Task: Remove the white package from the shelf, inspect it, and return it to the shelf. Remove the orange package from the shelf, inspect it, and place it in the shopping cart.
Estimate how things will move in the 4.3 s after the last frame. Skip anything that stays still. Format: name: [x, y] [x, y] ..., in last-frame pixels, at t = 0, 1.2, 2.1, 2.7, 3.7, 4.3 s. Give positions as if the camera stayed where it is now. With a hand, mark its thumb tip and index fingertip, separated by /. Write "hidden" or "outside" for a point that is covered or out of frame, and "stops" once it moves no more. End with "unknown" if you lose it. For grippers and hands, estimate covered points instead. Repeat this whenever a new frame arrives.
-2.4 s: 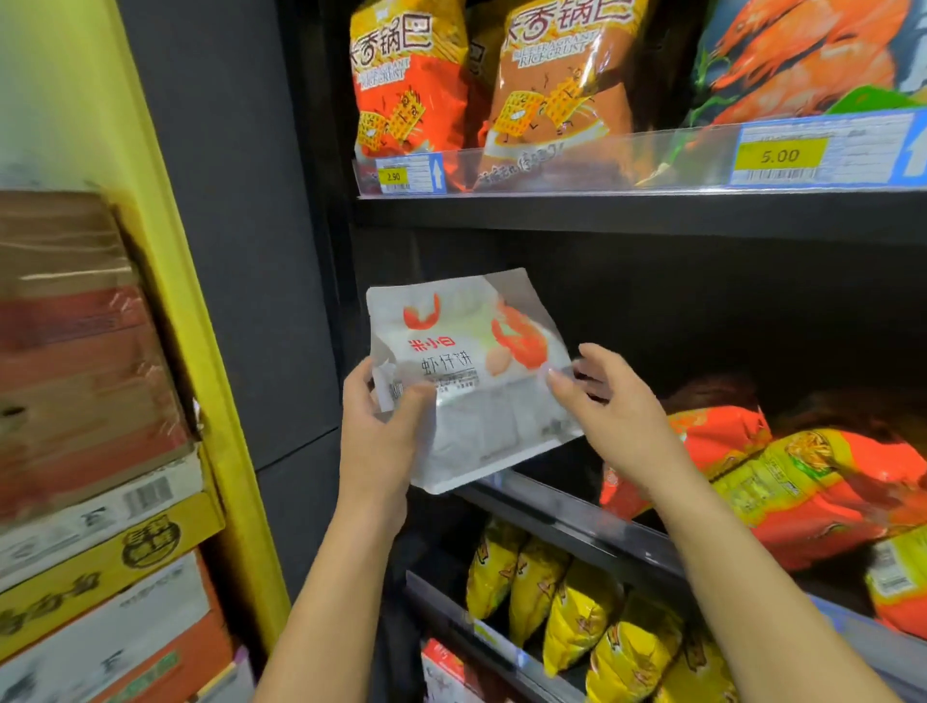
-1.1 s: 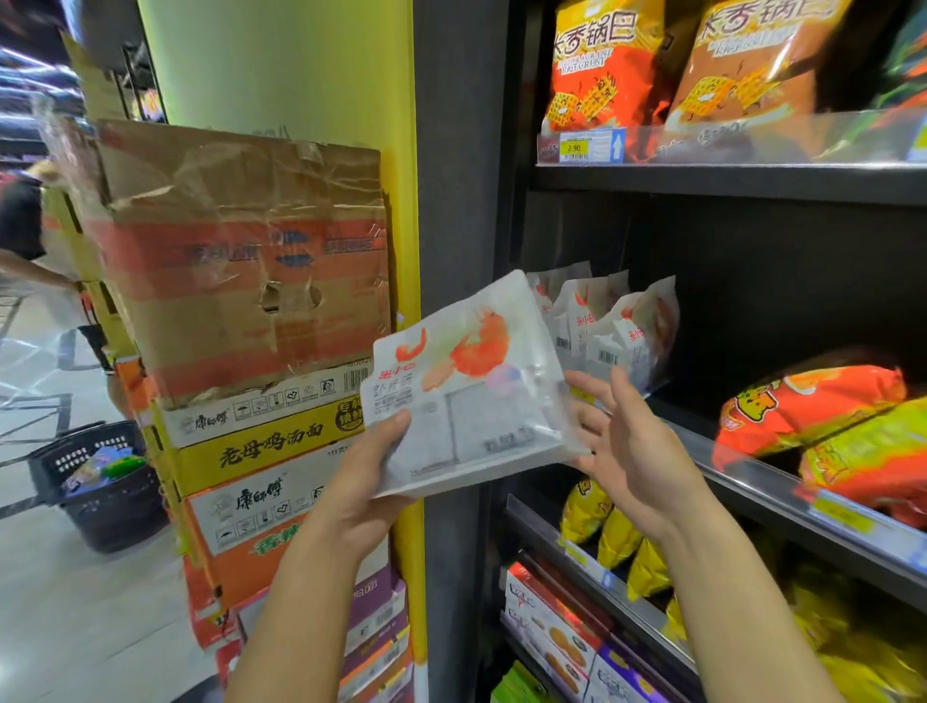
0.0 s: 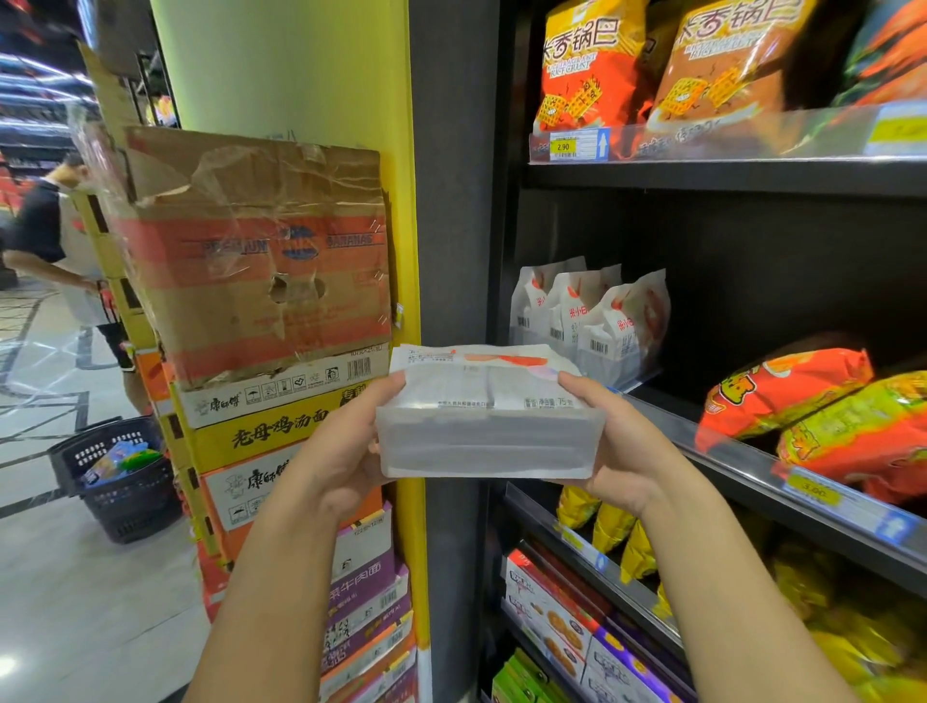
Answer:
white shrimp cracker package: [488, 413] [442, 384] [495, 395] [573, 367] [691, 312] [684, 338]
orange potato fries bag: [782, 391] [782, 391] [782, 391] [782, 391] [764, 393] [763, 394]
left hand: [406, 375]/[427, 382] [401, 403]/[424, 395] [414, 401]/[425, 402] [526, 397]/[504, 381] [689, 347]/[639, 312] [685, 379]/[633, 338]
right hand: [554, 378]/[533, 382] [545, 403]/[502, 392] [587, 408]/[565, 397] [672, 388]/[644, 380] [792, 362]/[797, 333] [800, 365]/[800, 330]

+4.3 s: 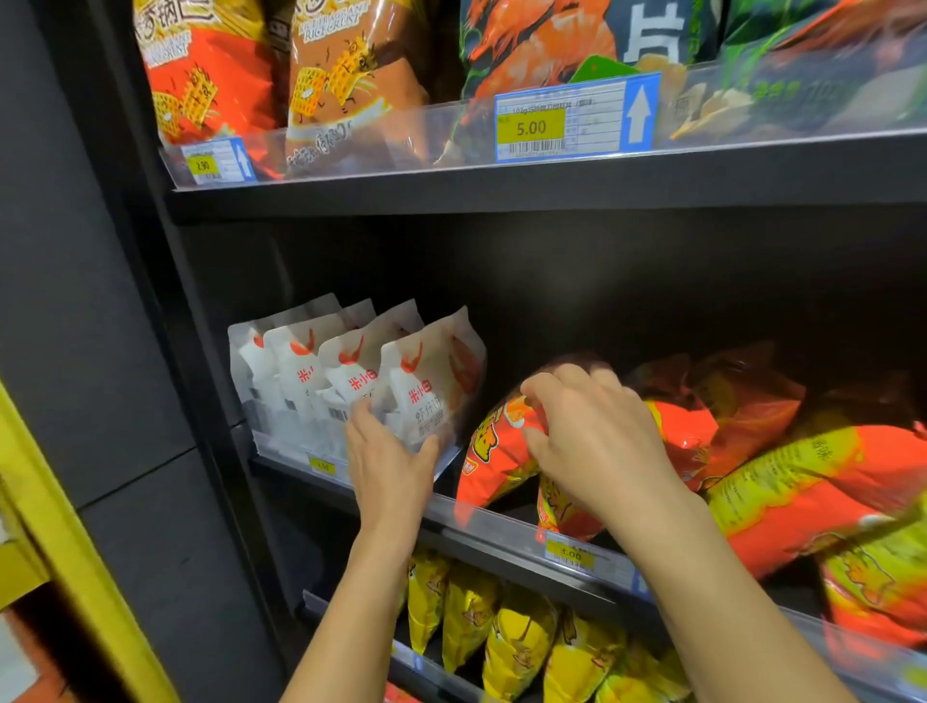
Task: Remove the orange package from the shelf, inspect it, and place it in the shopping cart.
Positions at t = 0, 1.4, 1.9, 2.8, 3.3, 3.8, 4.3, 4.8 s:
white shrimp cracker package: [432, 384] [395, 410] stops
orange potato fries bag: [510, 442] [335, 402] [297, 509] [57, 630] [123, 689] [87, 683] [130, 656] [44, 689]
left hand: [441, 433]/[374, 397] [338, 451]/[334, 405] [44, 553]/[176, 517] outside/[49, 653] outside outside outside outside
right hand: [525, 411]/[522, 366] [404, 432]/[443, 361] [333, 529]/[297, 531] [243, 624]/[198, 616] [126, 690]/[126, 694] outside outside/[146, 678] outside/[118, 657]

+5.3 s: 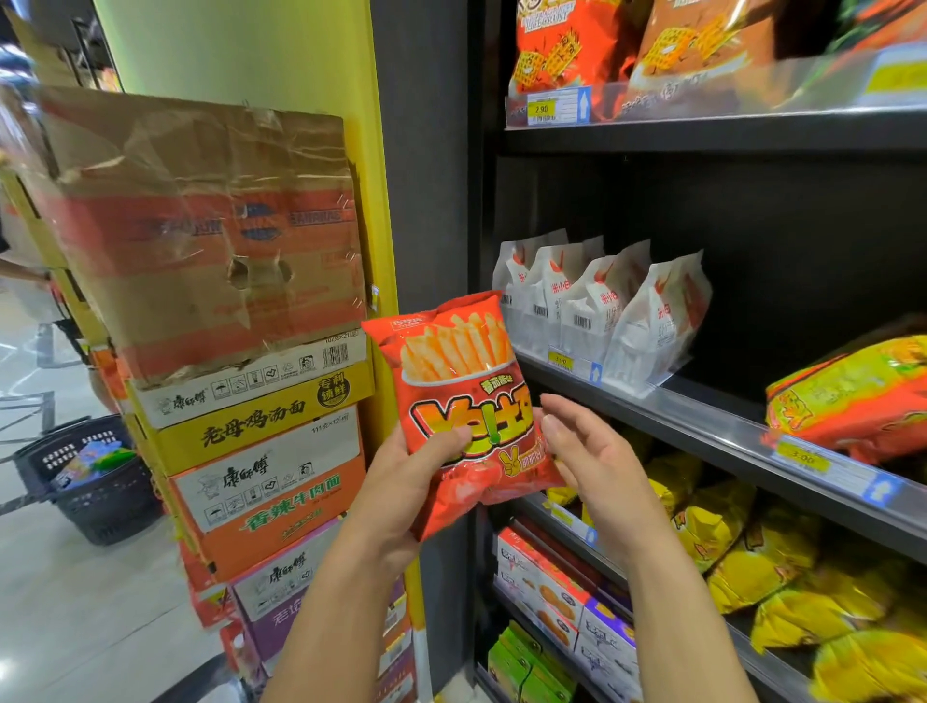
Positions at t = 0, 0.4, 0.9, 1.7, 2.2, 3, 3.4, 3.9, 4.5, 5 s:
orange potato fries bag: [463, 409] [491, 394] [628, 325] [725, 308] [704, 315] [701, 317] [740, 302] [712, 320] stops
orange potato fries bag: [852, 399] [852, 399] [852, 399] [821, 399] [808, 401] [801, 398] [816, 378] [845, 365] [852, 399] outside
left hand: [481, 436]/[462, 409] [492, 421]/[483, 399] [638, 364]/[609, 333] [751, 328]/[689, 314] [727, 348]/[660, 315] [712, 342]/[652, 319] [801, 343]/[741, 306] [854, 405]/[827, 310] [890, 420]/[861, 378] [808, 396]/[825, 411]
right hand: [544, 423]/[539, 397] [552, 420]/[540, 398] [701, 379]/[712, 345] [891, 380]/[880, 318] [914, 392]/[892, 350] [899, 388]/[875, 344] [925, 332]/[912, 299] outside outside/[900, 391] outside

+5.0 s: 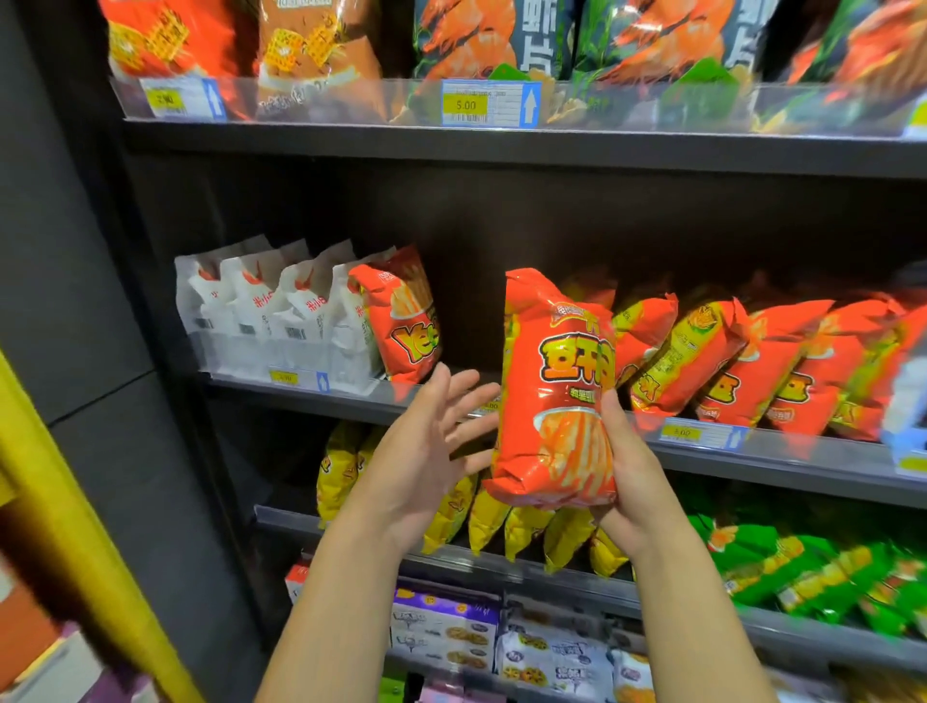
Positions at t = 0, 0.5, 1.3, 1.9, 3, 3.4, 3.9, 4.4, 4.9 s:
orange potato fries bag: [555, 391] [512, 418] [524, 447] [497, 440] [468, 389] [458, 389] [459, 361] [460, 313] [480, 296]
orange potato fries bag: [594, 294] [594, 294] [594, 294] [594, 294] [594, 294] [594, 294] [594, 294] [594, 294] [583, 312]
left hand: [448, 370]/[477, 373] [495, 407]/[498, 412] [485, 503]/[465, 420] [462, 414]/[467, 421] [518, 418]/[452, 353] [477, 403]/[447, 367] [460, 384]/[446, 349] [469, 329]/[430, 294] [492, 311]/[448, 284]
right hand: [599, 393]/[554, 397] [633, 398]/[550, 413] [511, 496]/[523, 441] [538, 402]/[503, 424] [545, 393]/[513, 369] [543, 391]/[536, 367] [517, 378]/[514, 353] [527, 319]/[532, 287] [582, 330]/[568, 305]

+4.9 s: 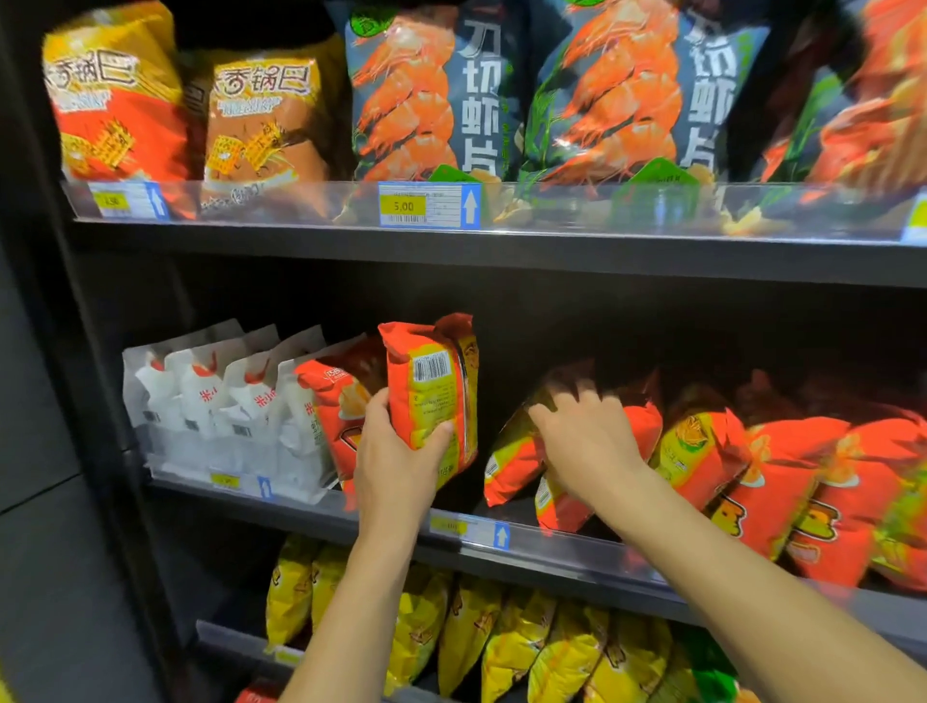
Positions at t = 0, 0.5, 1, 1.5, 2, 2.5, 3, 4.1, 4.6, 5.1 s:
orange potato fries bag: [435, 399] [432, 405] [413, 411] [404, 416] stops
orange potato fries bag: [521, 446] [521, 444] [515, 448] [535, 434] [520, 411] [474, 493] [462, 558] [429, 685] [408, 647] [435, 632]
left hand: [447, 417]/[399, 384] [450, 432]/[393, 408] [441, 440]/[364, 421] [558, 481]/[503, 403] [515, 473]/[479, 406] [459, 525]/[457, 483] [350, 518]/[405, 520] [380, 620]/[414, 621] [359, 633]/[372, 590] outside/[359, 607]
right hand: [554, 437]/[540, 405] [566, 432]/[542, 407] [563, 423]/[530, 403] [557, 431]/[532, 390] [631, 417]/[632, 400] [496, 493]/[490, 471] [489, 559]/[468, 549] unknown

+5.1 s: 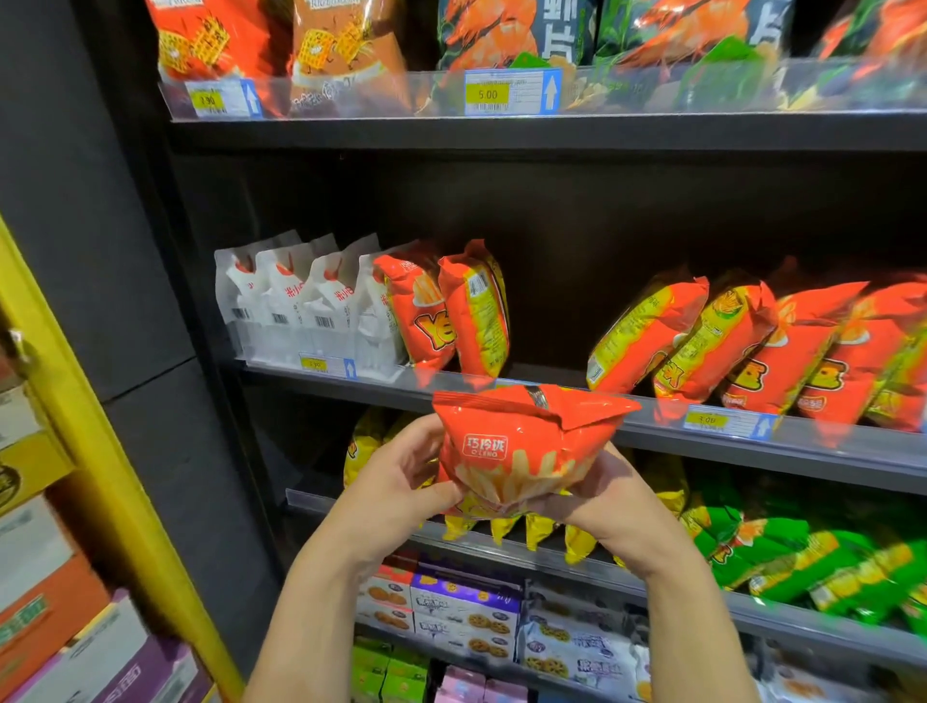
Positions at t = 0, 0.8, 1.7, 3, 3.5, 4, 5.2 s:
orange potato fries bag: [524, 442] [502, 416] [492, 414] [556, 285] [534, 302] [529, 303] [525, 277]
orange potato fries bag: [646, 336] [646, 336] [646, 336] [633, 340] [625, 344] [622, 341] [587, 309]
left hand: [457, 490]/[467, 424] [518, 443]/[471, 387] [483, 445]/[476, 407] [573, 306]/[526, 291] [557, 325]/[508, 315] [557, 340]/[499, 321] [595, 338]/[567, 313]
right hand: [532, 515]/[534, 451] [543, 425]/[517, 405] [548, 436]/[525, 417] [676, 352]/[648, 287] [690, 365]/[662, 314] [672, 342]/[653, 304] [649, 298]/[627, 302]

